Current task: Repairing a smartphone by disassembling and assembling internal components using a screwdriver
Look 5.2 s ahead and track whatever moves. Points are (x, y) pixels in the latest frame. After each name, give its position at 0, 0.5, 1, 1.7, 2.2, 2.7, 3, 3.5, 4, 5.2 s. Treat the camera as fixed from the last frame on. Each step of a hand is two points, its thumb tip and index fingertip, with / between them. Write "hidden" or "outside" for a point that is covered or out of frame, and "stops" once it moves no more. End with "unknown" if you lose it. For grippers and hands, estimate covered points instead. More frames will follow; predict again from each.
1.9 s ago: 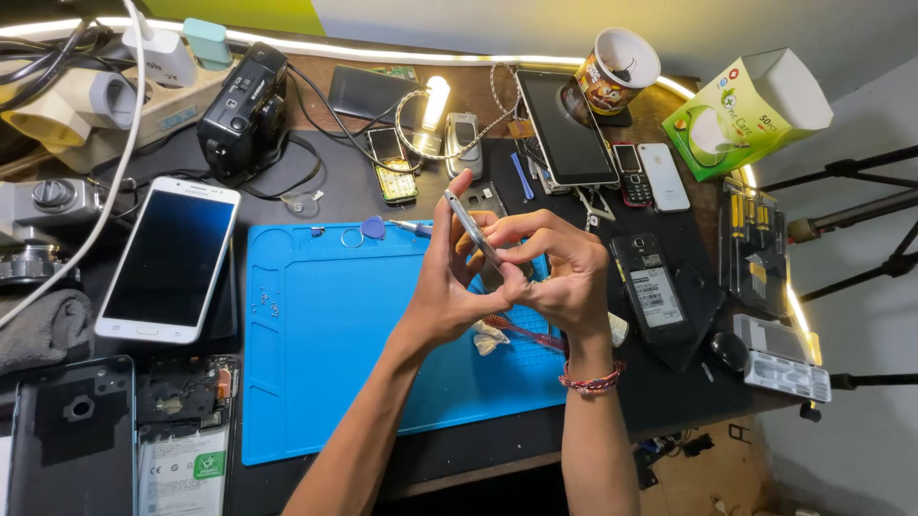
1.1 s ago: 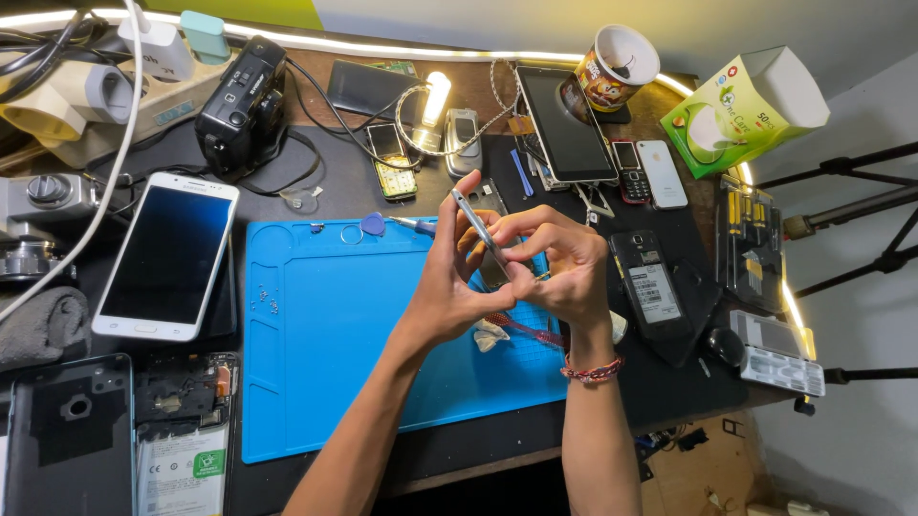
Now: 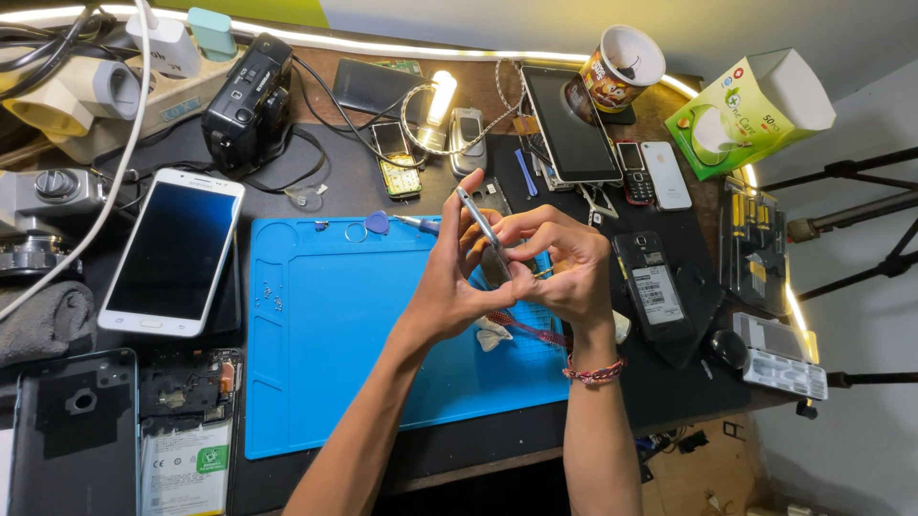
Samsung smartphone with back cover off: (485, 232) (487, 234) (486, 234) (484, 234) (469, 234) (491, 235) (486, 234) (453, 236) (437, 230) (429, 199)
left hand: (526, 282)/(480, 173) (530, 281)/(482, 173) (530, 281)/(485, 178) (527, 280)/(484, 178) (517, 284)/(485, 183) (540, 273)/(464, 170) (532, 269)/(452, 168) (496, 272)/(454, 169) (479, 251)/(405, 168) (421, 208)/(375, 185)
right hand: (493, 271)/(512, 261) (493, 276)/(513, 264) (491, 270)/(513, 262) (492, 267)/(515, 262) (491, 270)/(500, 271) (517, 252)/(532, 248) (521, 240)/(529, 242) (463, 262)/(473, 269) (450, 266)/(459, 229) (490, 231)/(497, 227)

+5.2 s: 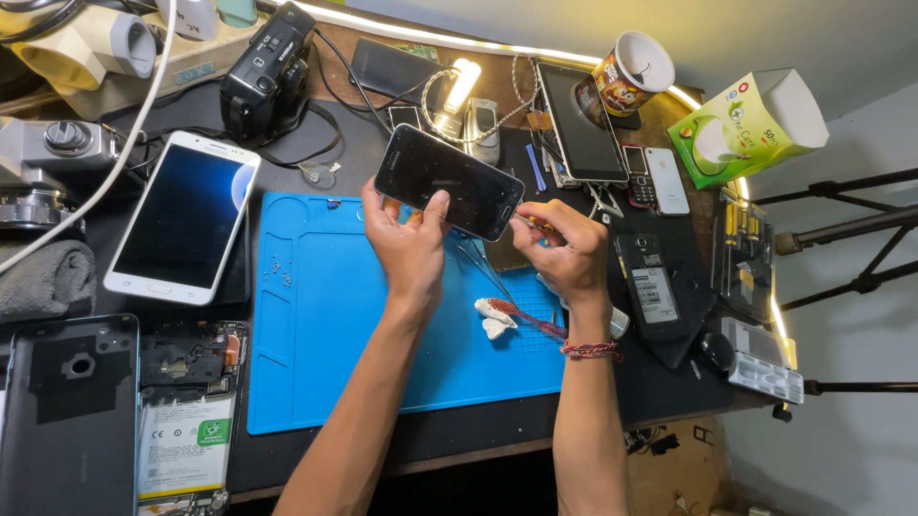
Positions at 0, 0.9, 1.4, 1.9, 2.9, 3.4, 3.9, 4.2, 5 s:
Samsung smartphone with back cover off: (449, 182) (457, 188) (483, 192) (501, 203) (455, 343) (466, 337) (515, 339) (512, 337) (443, 334)
left hand: (441, 191)/(396, 164) (451, 193)/(403, 170) (479, 201)/(422, 144) (465, 236)/(438, 179) (400, 441)/(351, 357) outside/(505, 447) (472, 389)/(445, 297) (475, 385)/(457, 288) (371, 408)/(326, 316)
right hand: (506, 218)/(514, 215) (538, 225)/(547, 238) (520, 216)/(526, 183) (546, 201)/(542, 190) (477, 339)/(479, 344) (487, 329)/(487, 336) (553, 336)/(561, 338) (553, 337)/(562, 339) (485, 326)/(493, 327)

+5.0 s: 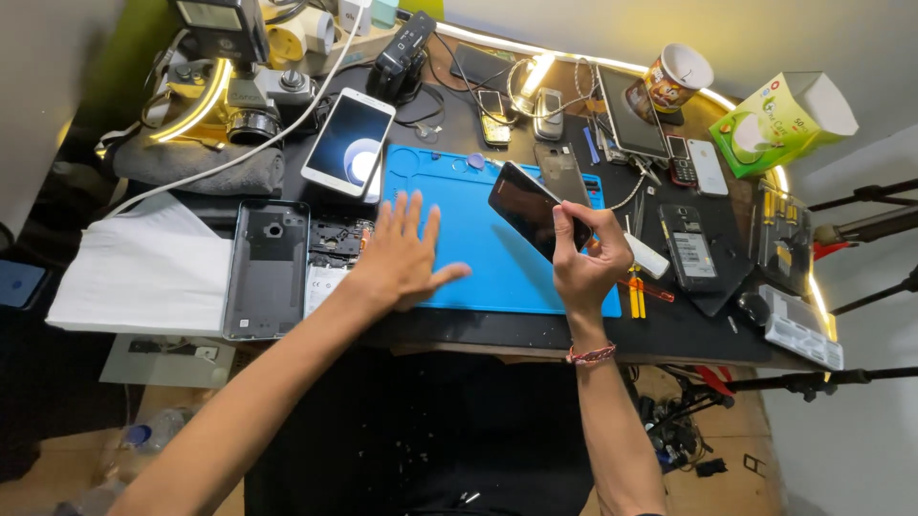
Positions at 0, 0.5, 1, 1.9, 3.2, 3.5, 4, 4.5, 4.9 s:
Samsung smartphone with back cover off: (529, 209) (531, 214) (534, 220) (534, 210) (520, 214) (526, 213) (522, 214) (519, 214) (510, 215)
left hand: (470, 270)/(436, 216) (445, 272)/(450, 245) (452, 238)/(446, 225) (515, 296)/(513, 286) (512, 276)/(487, 223) (542, 329)/(538, 287) (541, 389)/(551, 361) (544, 375)/(546, 353) (488, 367)/(453, 345)
right hand: (560, 204)/(566, 202) (557, 211)/(565, 207) (559, 214)/(566, 212) (556, 215)/(561, 213) (544, 220)/(546, 215) (549, 217)/(553, 213) (547, 216)/(547, 213) (543, 219)/(543, 215) (523, 228)/(520, 227)

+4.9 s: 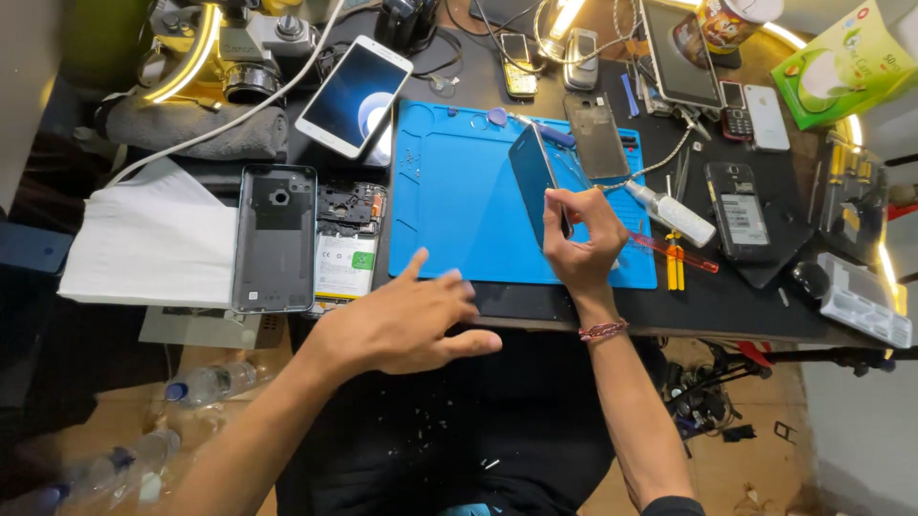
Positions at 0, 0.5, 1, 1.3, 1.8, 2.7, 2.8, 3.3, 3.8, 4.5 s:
Samsung smartphone with back cover off: (535, 179) (534, 178) (537, 177) (542, 176) (546, 175) (561, 159) (550, 166) (538, 187) (541, 182) (532, 196)
left hand: (507, 350)/(470, 321) (524, 393)/(512, 306) (548, 386)/(531, 294) (562, 397)/(562, 316) (597, 349)/(603, 319) (602, 286)/(620, 280) (538, 156)/(576, 150) outside outside (497, 161)/(491, 155)
right hand: (549, 194)/(545, 192) (548, 192)/(546, 189) (549, 189)/(549, 189) (557, 188)/(556, 189) (560, 185)/(558, 182) (569, 185)/(554, 183) (544, 194)/(543, 196) (508, 220)/(504, 222) (520, 202)/(524, 225) (513, 242)/(536, 159)

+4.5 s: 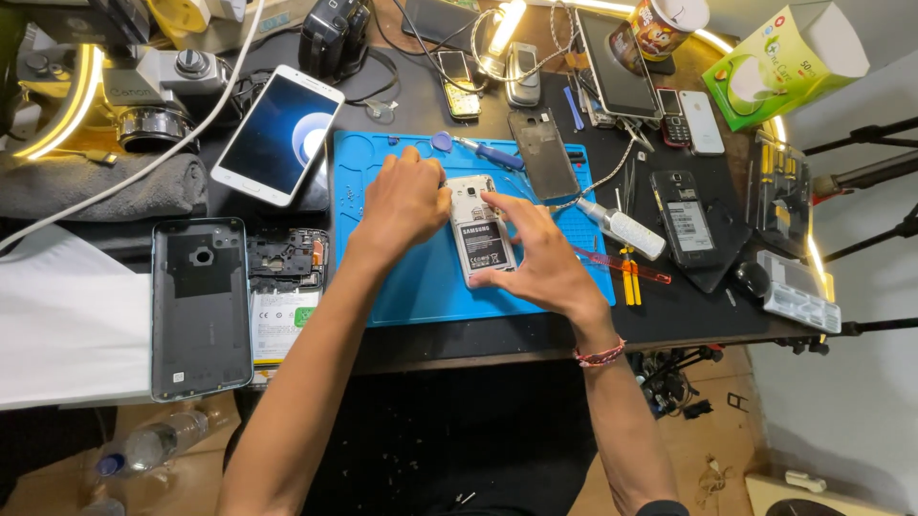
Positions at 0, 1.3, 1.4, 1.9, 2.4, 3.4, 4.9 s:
Samsung smartphone with back cover off: (482, 229) (475, 219) (476, 220) (477, 223) (475, 225) (466, 243) (469, 246)
Samsung phone battery: (485, 245) (477, 239) (477, 238) (479, 220) (555, 161) (547, 160) (547, 160)
left hand: (443, 192)/(436, 184) (440, 200)/(441, 175) (440, 199)/(441, 175) (444, 191)/(445, 174) (449, 198)/(446, 171) (456, 240)/(443, 187) (477, 214)/(450, 189)
right hand: (466, 285)/(482, 195) (497, 257)/(463, 250) (487, 253)/(459, 251) (481, 208)/(459, 196) (567, 173)/(565, 172) (560, 208)/(545, 191) (497, 172)/(501, 142)

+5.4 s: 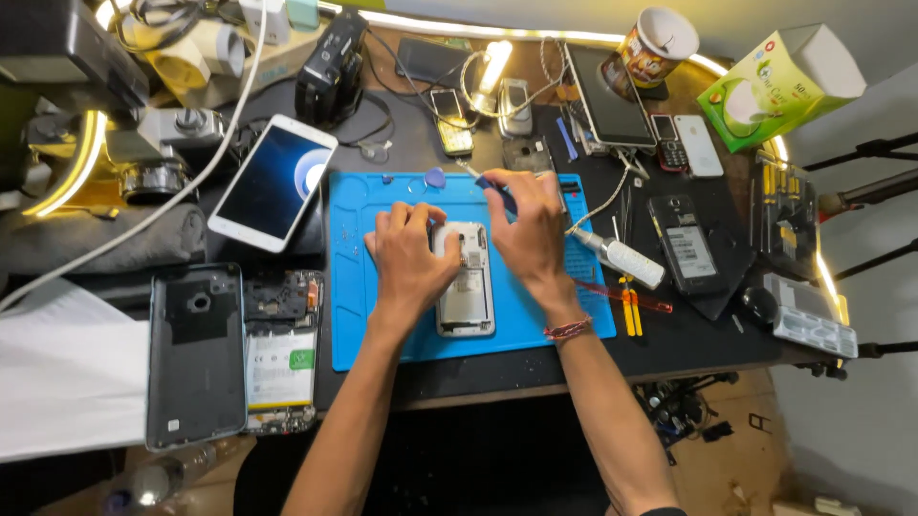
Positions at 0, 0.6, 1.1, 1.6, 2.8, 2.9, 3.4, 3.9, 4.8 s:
blue-handled screwdriver: (492, 186) (511, 233) (483, 243) (506, 209) (509, 193) (516, 192) (526, 189) (523, 187) (507, 200)
left hand: (451, 239)/(440, 223) (410, 242)/(430, 217) (399, 248)/(394, 193) (416, 231)/(417, 205) (451, 187)/(470, 169) (464, 205)/(478, 188) (484, 204)/(490, 205) (455, 181)/(454, 163) (440, 192)/(466, 182)
right hand: (486, 190)/(484, 178) (519, 227)/(499, 220) (485, 236)/(470, 227) (509, 204)/(518, 178) (498, 192)/(524, 169) (511, 187)/(534, 168) (529, 183)/(550, 164) (526, 183)/(545, 167) (497, 201)/(517, 175)

